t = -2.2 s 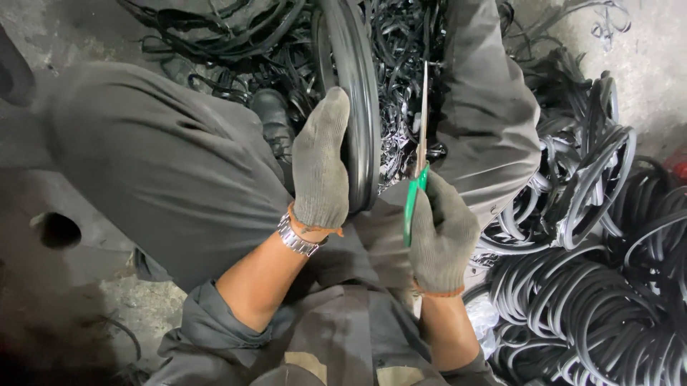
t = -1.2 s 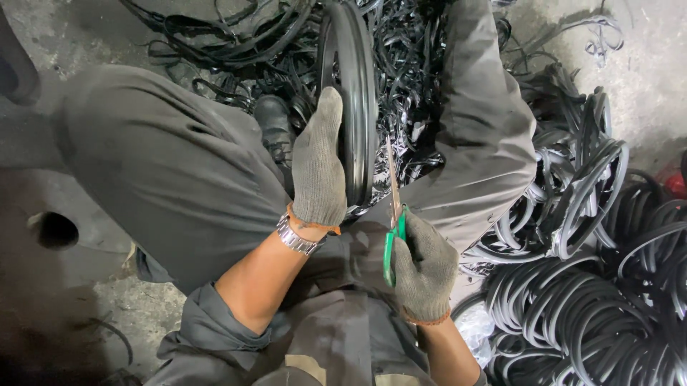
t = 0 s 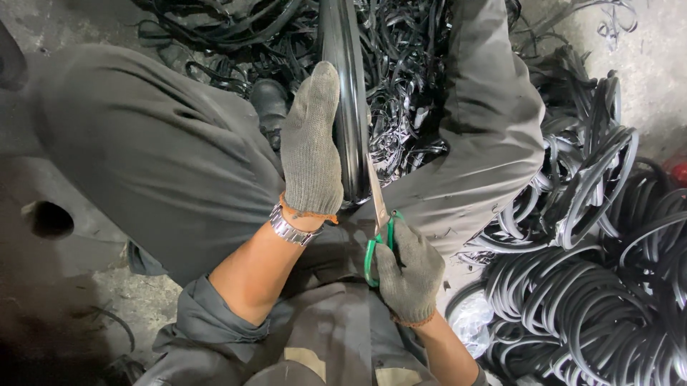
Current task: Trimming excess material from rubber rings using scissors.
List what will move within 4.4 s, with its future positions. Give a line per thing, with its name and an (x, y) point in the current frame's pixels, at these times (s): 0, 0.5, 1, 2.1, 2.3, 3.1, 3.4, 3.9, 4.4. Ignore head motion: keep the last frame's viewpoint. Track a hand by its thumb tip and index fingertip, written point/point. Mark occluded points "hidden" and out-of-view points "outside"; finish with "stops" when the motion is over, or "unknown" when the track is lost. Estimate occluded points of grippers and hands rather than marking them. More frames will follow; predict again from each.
black rubber ring: (343, 91) (346, 92) (347, 93) (341, 97) (343, 97) (344, 98) (339, 91) (369, 81) (422, 107)
green-handled scissors: (381, 220) (378, 218) (377, 219) (378, 221) (378, 219) (377, 204) (375, 198) (379, 127) (412, 93)
left hand: (320, 78)/(345, 81) (325, 79)/(347, 79) (325, 83)/(347, 79) (319, 90)/(333, 77) (321, 87)/(343, 81) (348, 123)/(339, 87) (331, 94)/(347, 96) (356, 108)/(367, 105) (314, 92)/(376, 125)
right hand: (384, 243)/(389, 221) (379, 244)/(388, 216) (380, 246)/(386, 220) (380, 247)/(391, 223) (379, 248)/(389, 223) (377, 236)/(389, 215) (378, 235)/(393, 211) (404, 168)/(417, 148) (441, 92)/(446, 91)

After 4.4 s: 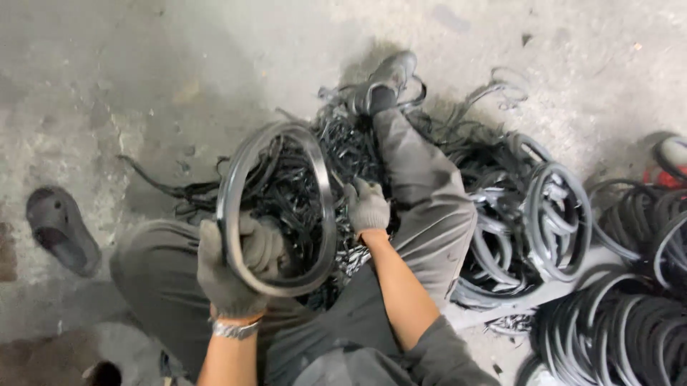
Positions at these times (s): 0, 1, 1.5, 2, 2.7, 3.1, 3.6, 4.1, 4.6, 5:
black rubber ring: (277, 209) (340, 126) (305, 212) (275, 195) (158, 187) (187, 169) (185, 181) (181, 169) (245, 167) (262, 167)
green-handled scissors: (348, 193) (344, 215) (344, 215) (344, 215) (338, 186) (341, 184) (338, 187) (369, 172) (347, 195) (370, 197)
left hand: (199, 228)/(251, 231) (204, 122)/(223, 149) (158, 116)/(172, 139) (148, 193)/(183, 231) (117, 178)/(175, 166) (134, 166)/(195, 153) (145, 158)/(202, 150) (139, 152)/(198, 143) (210, 145)/(263, 151) (232, 140)/(277, 148)
right hand: (346, 187)/(354, 184) (393, 178)/(384, 171) (477, 212)/(443, 236) (382, 150)/(362, 170) (337, 194)/(345, 189) (339, 189)/(346, 188) (335, 195)/(344, 196) (344, 195)/(338, 186) (330, 210)/(333, 201) (334, 218)/(340, 197)

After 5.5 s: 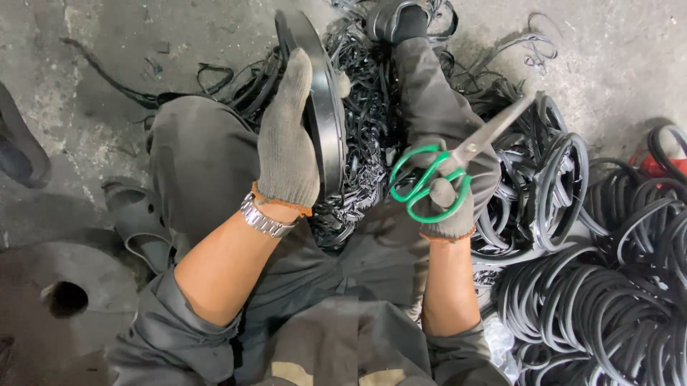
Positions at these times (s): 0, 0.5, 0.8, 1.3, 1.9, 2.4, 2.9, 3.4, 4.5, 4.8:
black rubber ring: (319, 107) (359, 160) (363, 170) (313, 125) (320, 124) (298, 134) (300, 137) (294, 136) (291, 133) (287, 130)
green-handled scissors: (455, 161) (485, 144) (484, 147) (454, 190) (445, 189) (392, 235) (377, 227) (376, 223) (374, 216) (377, 214)
left hand: (296, 64)/(337, 79) (370, 106)/(398, 140) (361, 115)/(383, 151) (285, 77)/(341, 117) (286, 91)/(343, 126) (253, 97)/(314, 106) (251, 99)/(311, 107) (243, 100)/(305, 112) (243, 103)/(310, 117) (240, 96)/(305, 106)
right hand: (432, 189)/(435, 155) (453, 175)/(445, 140) (439, 166)/(449, 149) (419, 213)/(421, 190) (401, 214)/(412, 181) (383, 254)/(405, 220) (367, 249)/(394, 215) (365, 247)/(392, 211) (362, 242)/(387, 204) (365, 243)/(392, 205)

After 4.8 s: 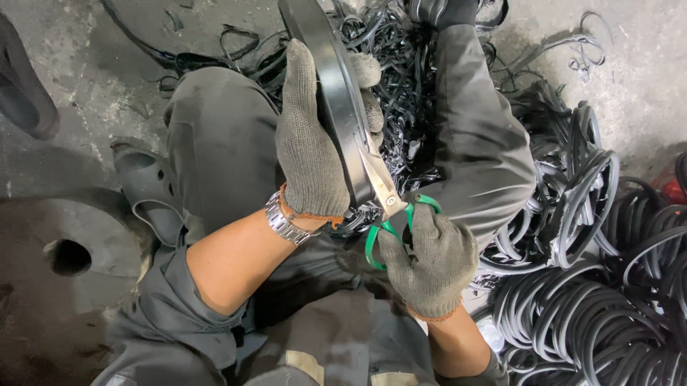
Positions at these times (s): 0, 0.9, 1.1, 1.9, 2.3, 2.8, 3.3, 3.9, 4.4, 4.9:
black rubber ring: (333, 96) (328, 99) (325, 88) (326, 84) (330, 82) (360, 91) (347, 95) (340, 91) (337, 89) (352, 94)
green-handled scissors: (390, 203) (395, 214) (389, 215) (385, 203) (385, 201) (432, 172) (401, 213) (390, 213) (390, 211) (428, 180)
left hand: (291, 45)/(359, 73) (283, 37)/(359, 44) (269, 37)/(341, 62) (276, 21)/(346, 51) (281, 25)/(353, 52) (324, 58)/(385, 74) (316, 44)/(369, 63) (299, 29)/(365, 42) (288, 35)/(364, 40) (316, 50)/(387, 70)
right hand: (379, 233)/(418, 199) (391, 238)/(419, 207) (382, 239)/(413, 209) (374, 228)/(408, 202) (374, 226)/(407, 202) (417, 197)/(434, 182) (398, 238)/(417, 215) (382, 237)/(410, 212) (380, 237)/(412, 210) (417, 209)/(436, 187)

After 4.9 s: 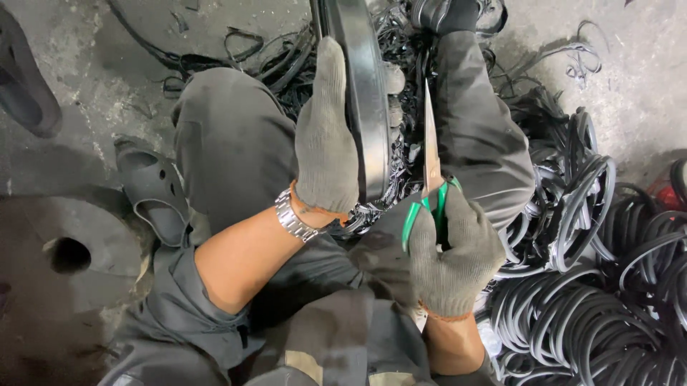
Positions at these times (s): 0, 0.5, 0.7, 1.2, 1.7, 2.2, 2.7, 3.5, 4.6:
black rubber ring: (362, 91) (347, 89) (344, 88) (346, 87) (347, 86) (357, 87) (366, 84) (374, 110) (343, 95)
green-handled scissors: (433, 180) (396, 222) (391, 221) (389, 217) (389, 213) (397, 197) (412, 184) (457, 177) (385, 217)
left hand: (330, 45)/(397, 69) (307, 35)/(363, 57) (295, 23)/(367, 48) (301, 22)/(372, 49) (301, 32)/(366, 43) (326, 54)/(372, 55) (356, 63)/(388, 44) (354, 53)/(402, 75) (299, 26)/(372, 52)
right hand: (420, 209)/(440, 187) (389, 246)/(416, 221) (384, 244)/(409, 221) (379, 241)/(410, 216) (379, 243)/(409, 216) (386, 230)/(418, 205) (404, 217)/(432, 193) (452, 196)/(457, 181) (378, 240)/(406, 215)

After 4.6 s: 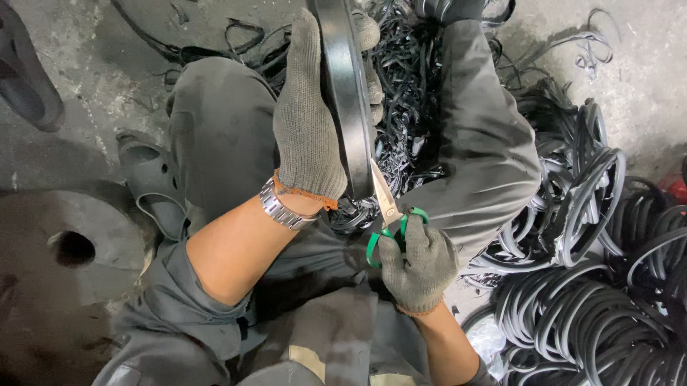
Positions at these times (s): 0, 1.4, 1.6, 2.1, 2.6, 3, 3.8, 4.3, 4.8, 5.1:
black rubber ring: (343, 86) (348, 81) (352, 80) (358, 77) (392, 90) (390, 113) (357, 92) stops
green-handled scissors: (389, 212) (392, 202) (394, 198) (399, 194) (469, 154) (454, 170) (393, 214) (392, 210) (392, 207) (394, 203)
left hand: (298, 15)/(372, 43) (309, 49)/(360, 51) (316, 54)/(362, 56) (340, 72)/(339, 27) (383, 66)/(425, 82) (383, 68)/(416, 86) (327, 28)/(384, 49) (326, 32)/(382, 47) (327, 42)/(379, 48) (327, 65)/(358, 43)
right hand: (382, 236)/(410, 210) (382, 230)/(415, 200) (383, 228)/(416, 198) (388, 228)/(421, 202) (451, 177)/(464, 159) (449, 189)/(462, 173) (386, 241)/(411, 216) (381, 236)/(410, 211) stops

